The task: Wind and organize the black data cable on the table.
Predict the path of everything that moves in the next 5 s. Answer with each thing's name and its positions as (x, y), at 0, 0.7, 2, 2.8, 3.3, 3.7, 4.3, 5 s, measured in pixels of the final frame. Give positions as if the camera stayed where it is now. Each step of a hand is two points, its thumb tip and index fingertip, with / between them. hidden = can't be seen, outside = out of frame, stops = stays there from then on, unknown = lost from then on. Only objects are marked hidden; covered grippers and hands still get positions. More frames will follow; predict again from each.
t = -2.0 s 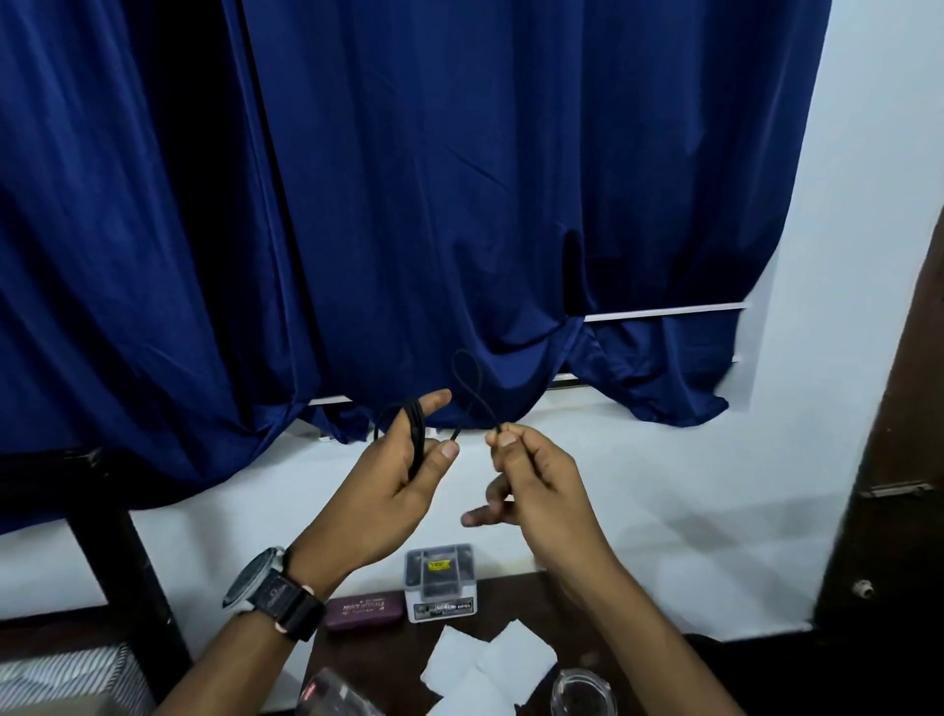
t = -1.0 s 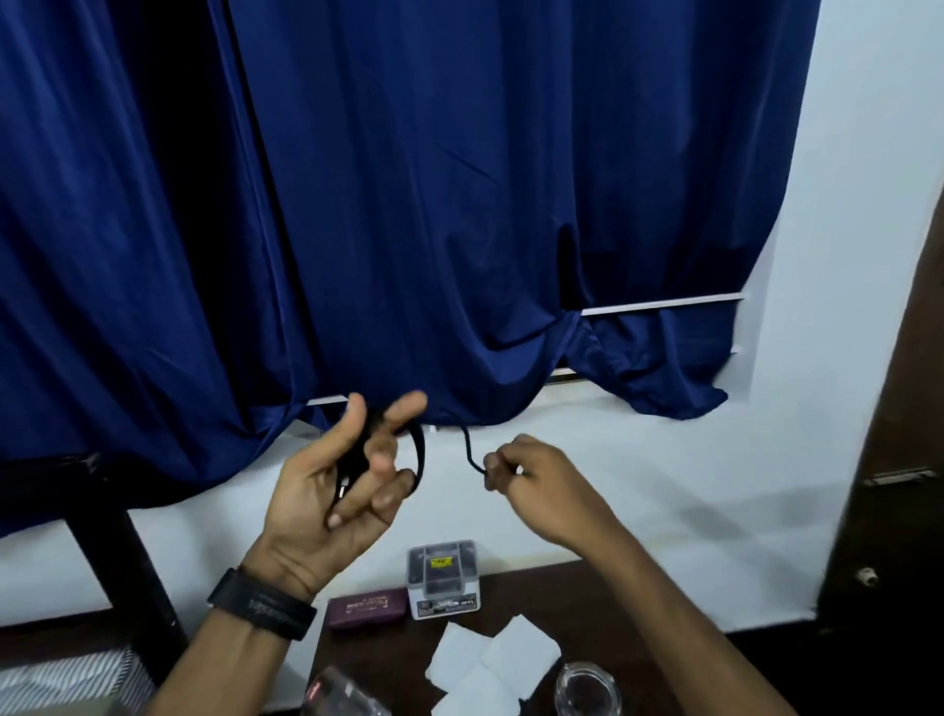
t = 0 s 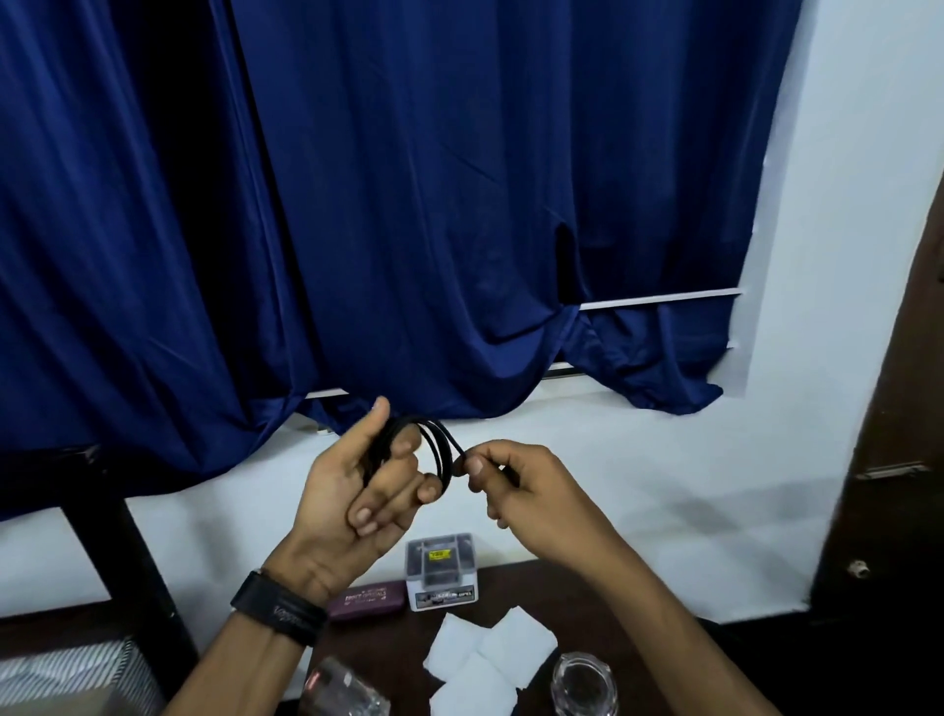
black data cable: (428, 443) (439, 460) (440, 483) (472, 506) (457, 478) (444, 481) (469, 495) (497, 509)
left hand: (387, 401)/(406, 459) (407, 418)/(443, 446) (407, 434)/(410, 497) (453, 486)/(458, 445) (426, 466)/(415, 447) (407, 453)/(398, 442) (437, 485)/(443, 453) (477, 555)/(454, 505)
right hand: (468, 455)/(452, 476) (476, 496)/(448, 501) (455, 503)/(463, 499) (493, 520)/(493, 503) (485, 490)/(467, 463) (486, 517)/(468, 506) (486, 490)/(471, 506) (519, 501)/(512, 498)

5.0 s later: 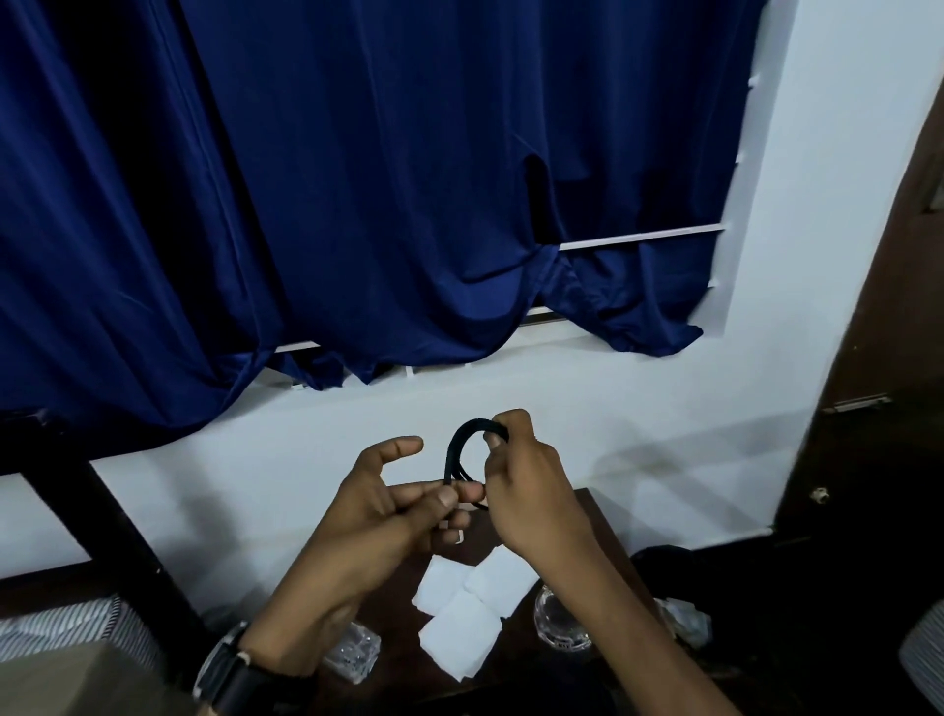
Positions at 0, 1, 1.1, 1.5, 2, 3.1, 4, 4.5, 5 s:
black data cable: (472, 450) (463, 453) (459, 458) (462, 451) (459, 471) (437, 472) (468, 459) (446, 465) (442, 485)
left hand: (452, 496)/(428, 448) (460, 506)/(434, 415) (452, 514)/(429, 416) (456, 511)/(445, 454) (461, 456)/(442, 423) (391, 436)/(398, 420) (427, 443)/(428, 428) (405, 436)/(403, 421) (409, 452)/(415, 436)
right hand: (495, 443)/(488, 439) (476, 432)/(466, 440) (471, 433)/(459, 443) (482, 425)/(476, 430) (477, 459)/(465, 457) (475, 505)/(459, 458) (469, 459)/(479, 464) (465, 497)/(452, 476) (467, 479)/(460, 469)

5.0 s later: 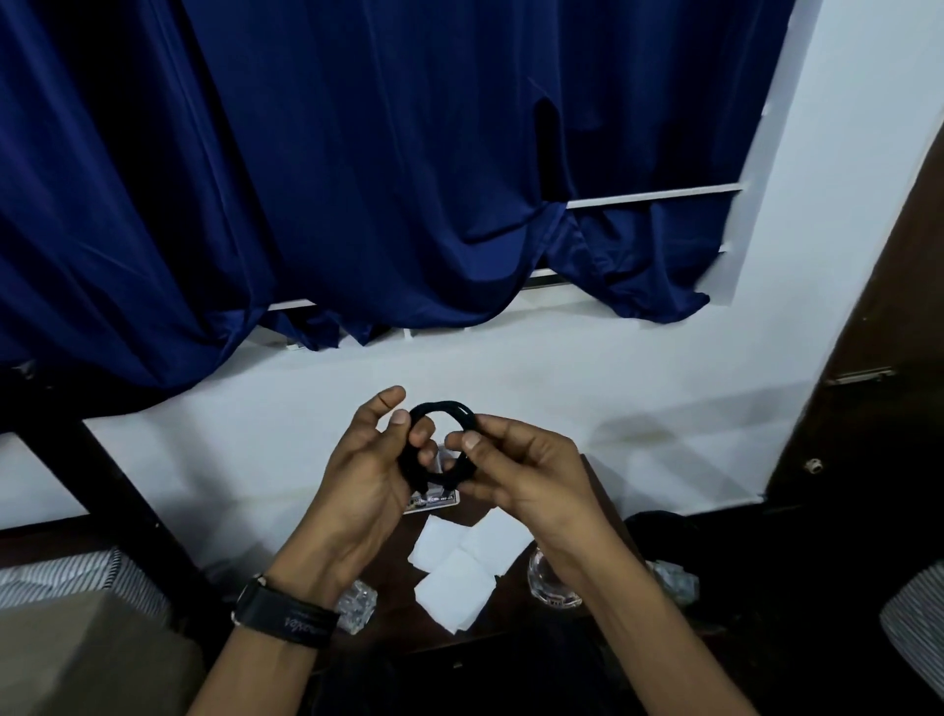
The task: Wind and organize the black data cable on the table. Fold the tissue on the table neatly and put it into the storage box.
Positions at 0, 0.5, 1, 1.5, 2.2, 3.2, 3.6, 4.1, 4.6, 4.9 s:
black data cable: (438, 443) (453, 486) (468, 481) (474, 470) (461, 477) stops
white paper tissue: (497, 540) (497, 540) (497, 540) (497, 540) (497, 540) (489, 539) (475, 509) (460, 495) (457, 502) (456, 511)
left hand: (405, 410)/(411, 393) (434, 470)/(436, 442) (425, 504)/(429, 497) (445, 518)/(450, 510) (433, 521)/(432, 513) (444, 526)/(434, 517) (464, 510)/(450, 503) (450, 507)/(445, 493) (452, 502)/(448, 491) (458, 510)/(451, 499)
right hand: (464, 438)/(457, 428) (478, 469)/(468, 486) (487, 501)/(487, 488) (492, 477)/(495, 472) (504, 470)/(508, 474) (498, 545)/(507, 529) (483, 499)/(482, 496) (476, 481)/(476, 472) (469, 485)/(468, 479) (467, 493)/(464, 488)

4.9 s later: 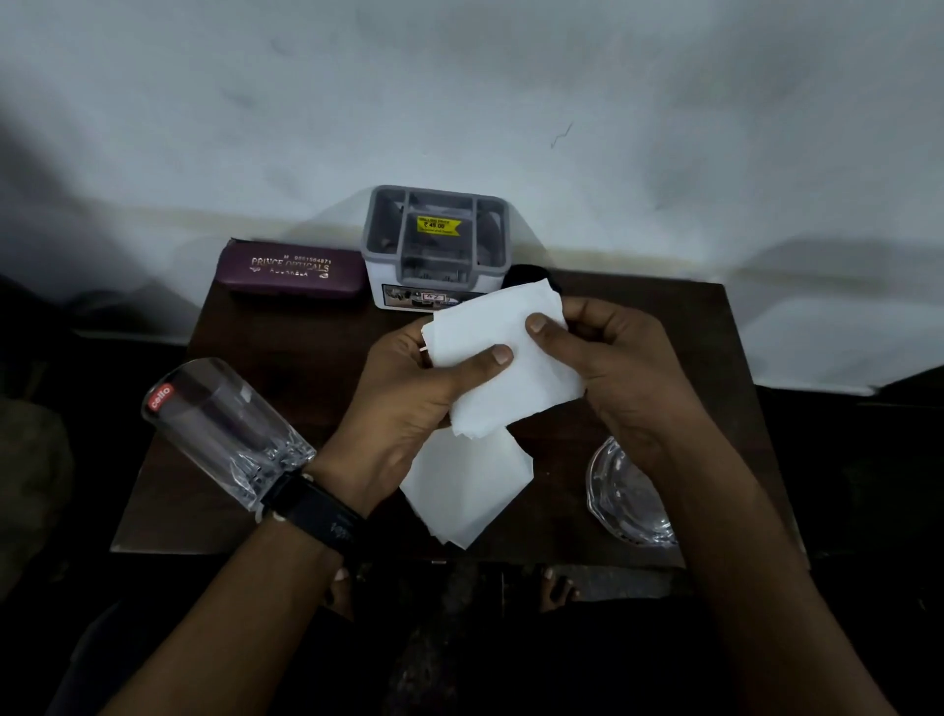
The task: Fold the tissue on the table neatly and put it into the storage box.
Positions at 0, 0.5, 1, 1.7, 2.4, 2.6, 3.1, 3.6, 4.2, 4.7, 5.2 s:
white paper tissue: (501, 357) (385, 330) (378, 327) (395, 328) (403, 355) (403, 359) (413, 376) (414, 378) hidden hidden hidden
white paper tissue: (466, 486) (466, 486) (455, 473) (480, 337) (483, 347) (485, 346) (490, 385) (486, 378) (480, 390) (469, 360) (434, 334)
left hand: (506, 354)/(490, 319) (395, 322)/(373, 301) (388, 315)/(368, 291) (443, 358)/(452, 337) (423, 294)/(458, 299) (431, 313)/(452, 313) (455, 334)/(482, 347) (451, 340)/(477, 344) (401, 278)/(485, 324) (470, 364)/(475, 338) (437, 329)/(423, 309)
right hand: (530, 321)/(525, 306) (448, 454)/(450, 379) (457, 448)/(456, 390) (523, 322)/(516, 301) (518, 322)/(523, 302) (511, 318)/(527, 271) (500, 331)/(501, 307) (510, 311)/(504, 297) (471, 338)/(465, 308) (493, 300)/(499, 278) (504, 308)/(495, 315)

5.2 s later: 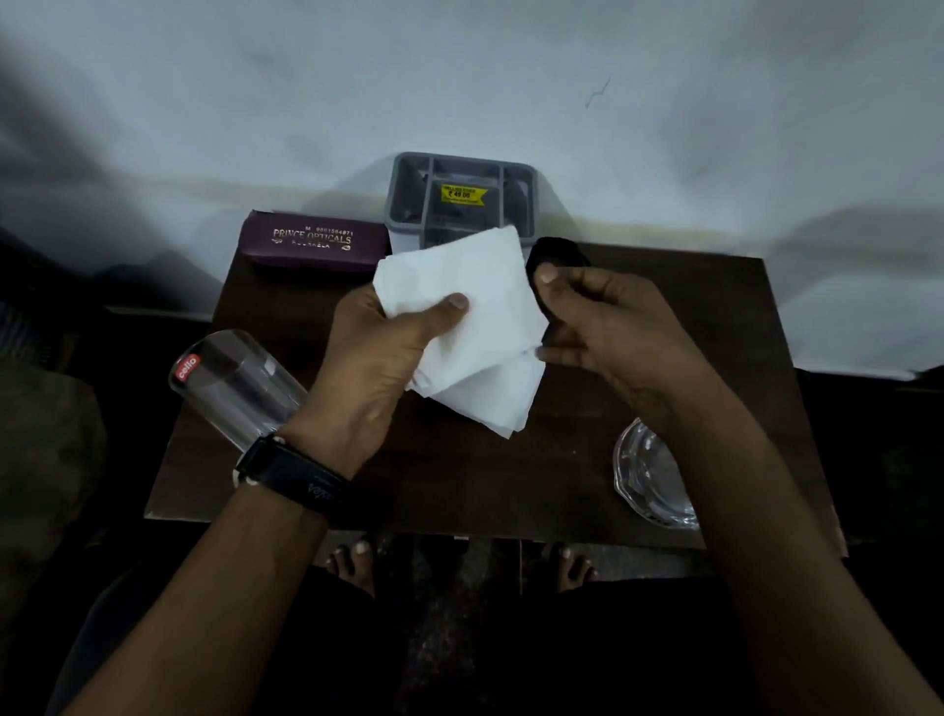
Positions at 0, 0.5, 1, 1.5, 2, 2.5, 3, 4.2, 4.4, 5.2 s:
white paper tissue: (462, 307) (347, 273) (364, 285) (440, 323) hidden hidden hidden hidden hidden hidden
white paper tissue: (497, 396) (468, 371) (508, 326) (517, 372) (508, 367) (498, 319) (491, 329) (512, 333) (522, 335) (524, 319)
left hand: (463, 303)/(449, 282) (354, 261)/(334, 255) (368, 272)/(348, 270) (479, 364)/(497, 368) (502, 364)/(500, 348) (495, 325)/(494, 292) (502, 335)/(496, 291) (475, 343)/(491, 292) (474, 337)/(488, 277) (424, 264)/(463, 257)
right hand: (534, 282)/(523, 290) (483, 385)/(499, 359) (536, 341)/(523, 311) (527, 375)/(515, 323) (524, 375)/(516, 326) (534, 315)/(500, 314) (542, 274)/(509, 291) (550, 335)/(536, 301) (557, 329)/(568, 307) (585, 332)/(574, 321)

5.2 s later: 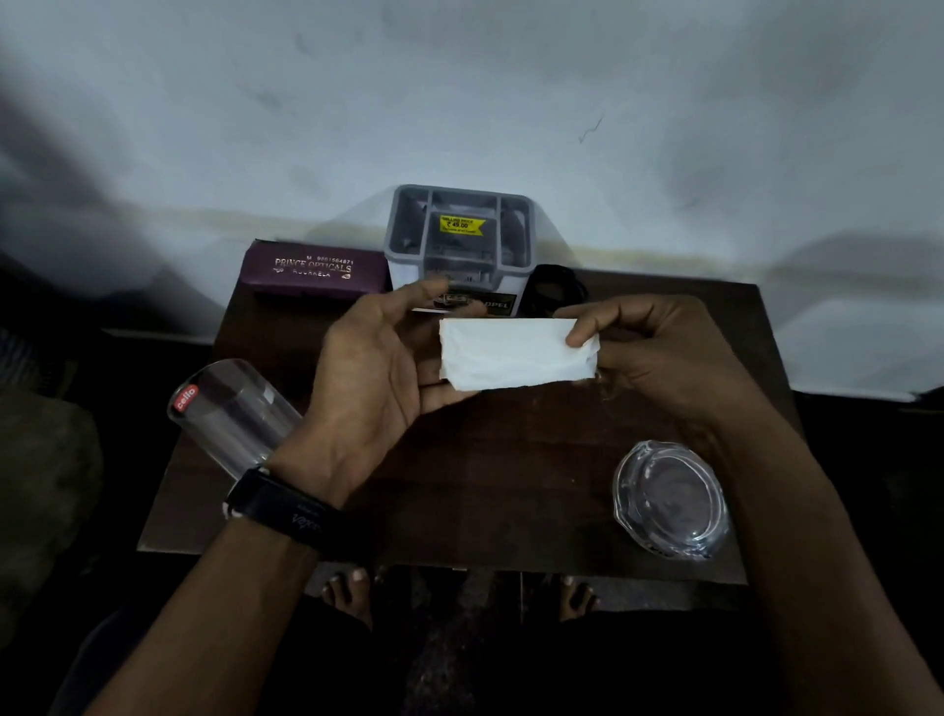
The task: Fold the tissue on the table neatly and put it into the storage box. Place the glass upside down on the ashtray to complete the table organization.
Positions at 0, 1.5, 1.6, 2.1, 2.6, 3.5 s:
white paper tissue: (519, 353) (510, 154) (480, 115) (444, 174) (450, 189) (473, 198)
left hand: (421, 295)/(459, 288) (482, 358)/(463, 331) (486, 363)/(467, 338) (491, 364)/(472, 343) (489, 360)/(473, 344) (519, 366)/(499, 349)
right hand: (581, 361)/(570, 352) (550, 123)/(558, 106) (510, 81)/(513, 75) (464, 155)/(462, 142) (472, 215)/(461, 150) (581, 416)/(604, 381)

